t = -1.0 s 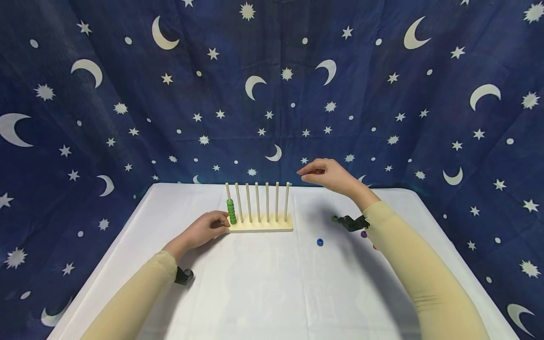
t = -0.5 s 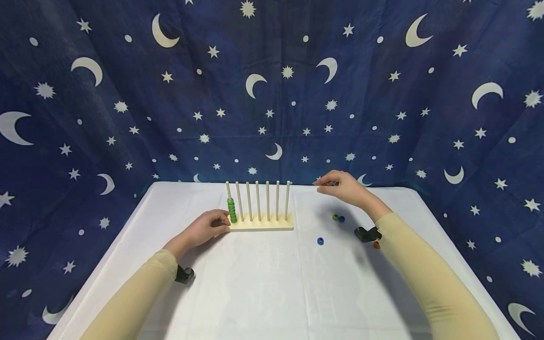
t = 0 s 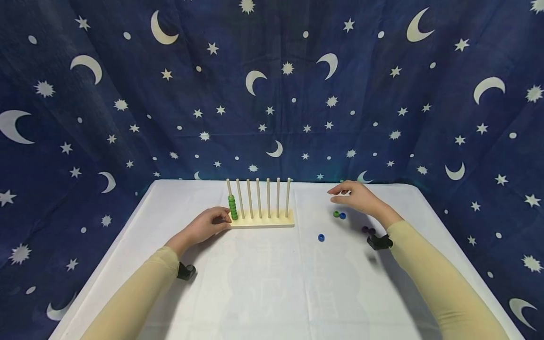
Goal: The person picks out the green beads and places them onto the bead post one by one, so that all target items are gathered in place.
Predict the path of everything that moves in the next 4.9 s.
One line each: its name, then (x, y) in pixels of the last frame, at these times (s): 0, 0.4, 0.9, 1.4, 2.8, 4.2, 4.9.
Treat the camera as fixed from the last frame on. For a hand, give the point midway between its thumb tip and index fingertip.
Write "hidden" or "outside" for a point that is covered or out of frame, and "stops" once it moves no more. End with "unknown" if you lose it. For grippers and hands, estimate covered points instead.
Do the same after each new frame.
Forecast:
green bead: (337, 214) (337, 214) (337, 214) (337, 213) (334, 215) (333, 207) (330, 190)
right hand: (332, 197) (337, 205) (338, 212) (339, 214) (336, 216) (335, 208) (332, 193)

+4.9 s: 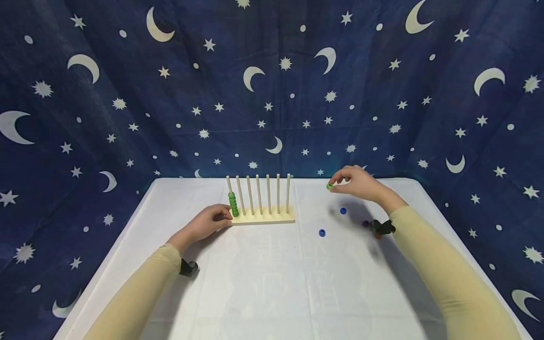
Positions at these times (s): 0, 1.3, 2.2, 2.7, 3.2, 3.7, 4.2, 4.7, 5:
green bead: (330, 186) (291, 165) (268, 167) (255, 167) (244, 169) (235, 172) (229, 173) stops
right hand: (332, 188) (293, 167) (270, 168) (256, 168) (245, 171) (236, 174) (231, 174) stops

